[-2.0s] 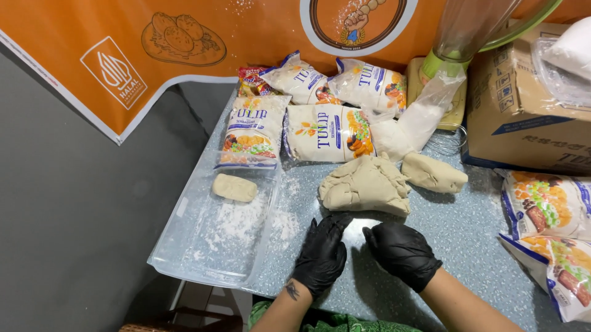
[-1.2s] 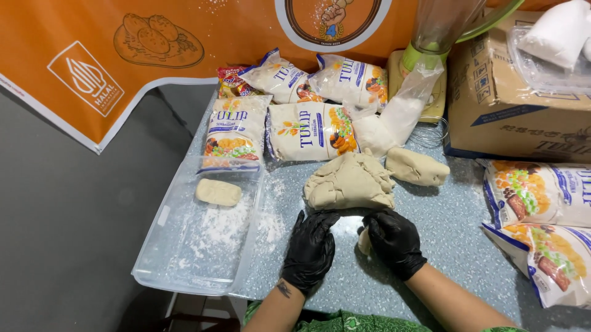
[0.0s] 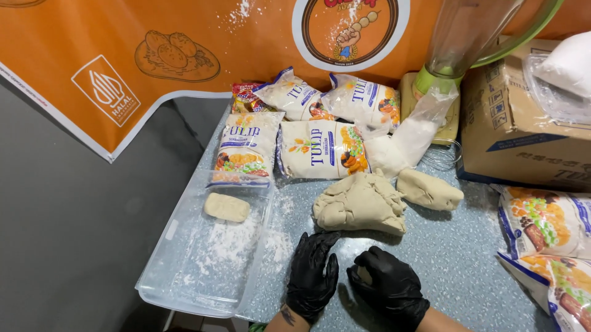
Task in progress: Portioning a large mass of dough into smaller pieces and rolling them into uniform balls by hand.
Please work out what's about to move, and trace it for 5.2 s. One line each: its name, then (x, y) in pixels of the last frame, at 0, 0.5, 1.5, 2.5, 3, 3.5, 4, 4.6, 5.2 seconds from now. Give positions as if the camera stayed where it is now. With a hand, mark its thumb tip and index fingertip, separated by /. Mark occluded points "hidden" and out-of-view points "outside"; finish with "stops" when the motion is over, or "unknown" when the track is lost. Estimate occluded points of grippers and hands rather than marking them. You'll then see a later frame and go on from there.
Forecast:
small piece of pale dough: (368, 275) (376, 264) (368, 256) (377, 289) (370, 264) (380, 274) (391, 285) (380, 270) (394, 289)
left hand: (332, 255)/(337, 236) (332, 258)/(338, 239) (341, 263)/(343, 243) (333, 261)/(337, 243) (338, 261)/(343, 241) (338, 264)/(349, 247) (337, 261)/(351, 246) (340, 262)/(351, 249) (339, 266)/(353, 254)
right hand: (353, 270)/(358, 267) (368, 266)/(367, 244) (352, 248)/(355, 244) (356, 282)/(369, 289) (351, 257)/(366, 266) (352, 288)/(371, 288) (352, 283)/(369, 292) (349, 251)/(361, 263) (361, 295)/(371, 289)

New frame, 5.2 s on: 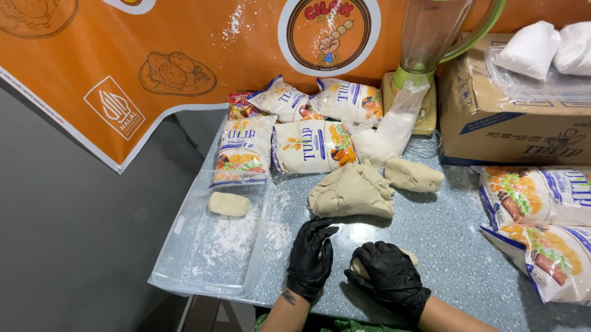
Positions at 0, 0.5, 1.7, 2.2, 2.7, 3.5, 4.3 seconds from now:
small piece of pale dough: (380, 263) (374, 244) (378, 256) (376, 250) (359, 255) (352, 248) (361, 255)
right hand: (351, 271)/(360, 265) (340, 246)/(355, 249) (339, 256)/(348, 251) (335, 250)/(344, 245) (357, 238)/(371, 250) (359, 235)/(365, 243) (345, 254)/(345, 240)

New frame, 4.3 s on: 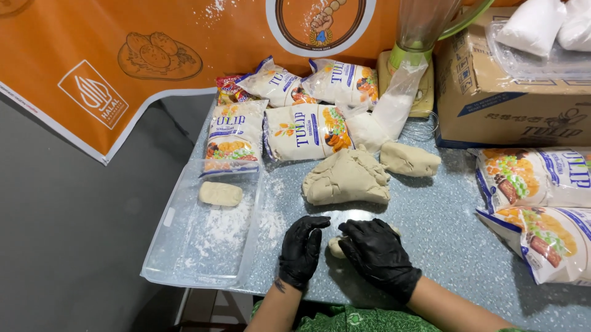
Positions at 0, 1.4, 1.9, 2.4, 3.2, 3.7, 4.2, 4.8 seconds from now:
small piece of pale dough: (358, 243) (362, 226) (380, 244) (380, 245) (381, 241) (380, 235) (377, 223) (392, 223)
left hand: (317, 229)/(326, 222) (363, 256)/(347, 209) (372, 247)/(372, 225) (371, 229)/(369, 221) (375, 257)/(377, 224) (373, 263)/(373, 242) (370, 265)/(369, 245) (400, 231)/(392, 208)
right hand: (342, 243)/(341, 228) (377, 185)/(360, 176) (386, 223)/(383, 224) (377, 225)/(383, 233) (386, 249)/(379, 227) (388, 269)/(384, 244) (377, 272)/(371, 263) (403, 230)/(397, 220)

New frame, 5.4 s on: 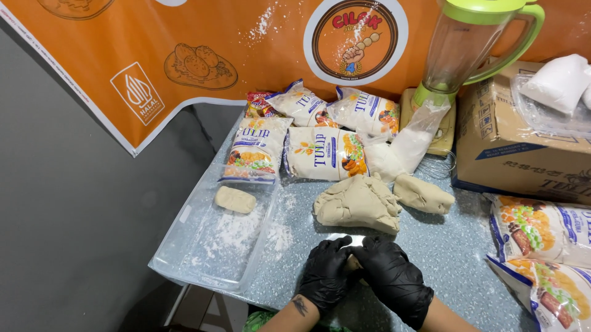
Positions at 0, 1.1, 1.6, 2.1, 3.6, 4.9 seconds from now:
left hand: (361, 261)/(356, 248) (370, 232)/(376, 220) unknown
right hand: (360, 270)/(347, 249) (360, 236)/(360, 226) (361, 261)/(360, 251) (352, 263)/(350, 255) (325, 248)/(329, 248) (331, 246)/(349, 253)

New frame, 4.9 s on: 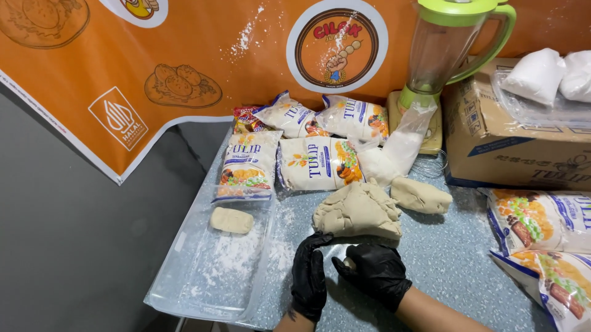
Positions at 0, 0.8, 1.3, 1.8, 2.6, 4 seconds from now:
small piece of pale dough: (353, 264) (351, 262) (357, 284) (357, 268) (366, 265) (378, 293)
left hand: (316, 250)/(328, 238) (322, 254)/(334, 242) (321, 252)/(335, 242) (325, 247)/(339, 239) (344, 246)/(344, 236) (371, 310)/(367, 275)
right hand: (336, 258)/(355, 264) (344, 264)/(342, 247) (347, 286)/(359, 276) (343, 269)/(360, 268) (387, 250)/(377, 242) (383, 277)/(385, 300)

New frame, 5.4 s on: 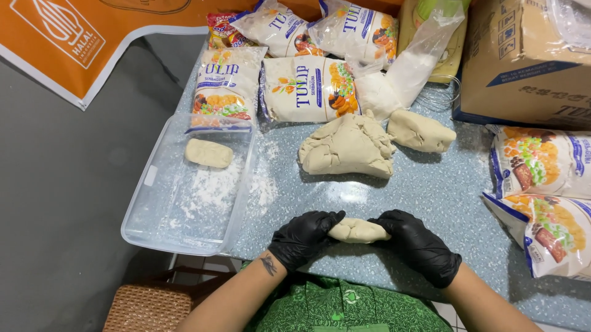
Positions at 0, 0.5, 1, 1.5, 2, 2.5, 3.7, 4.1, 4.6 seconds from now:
left hand: (336, 228)/(345, 215) (347, 231)/(354, 226) (346, 230)/(353, 223) (339, 236)/(344, 214) (345, 208)/(344, 187) (345, 207)/(347, 191) (350, 229)/(347, 216) (358, 226)/(357, 219) (359, 234)/(354, 225)
right hand: (380, 234)/(377, 241) (365, 223)/(363, 233) (347, 241)/(344, 232) (358, 244)/(355, 221) (411, 191)/(370, 184) (378, 198)/(357, 189) (362, 237)/(360, 214) (365, 239)/(366, 218) (363, 241)/(362, 219)

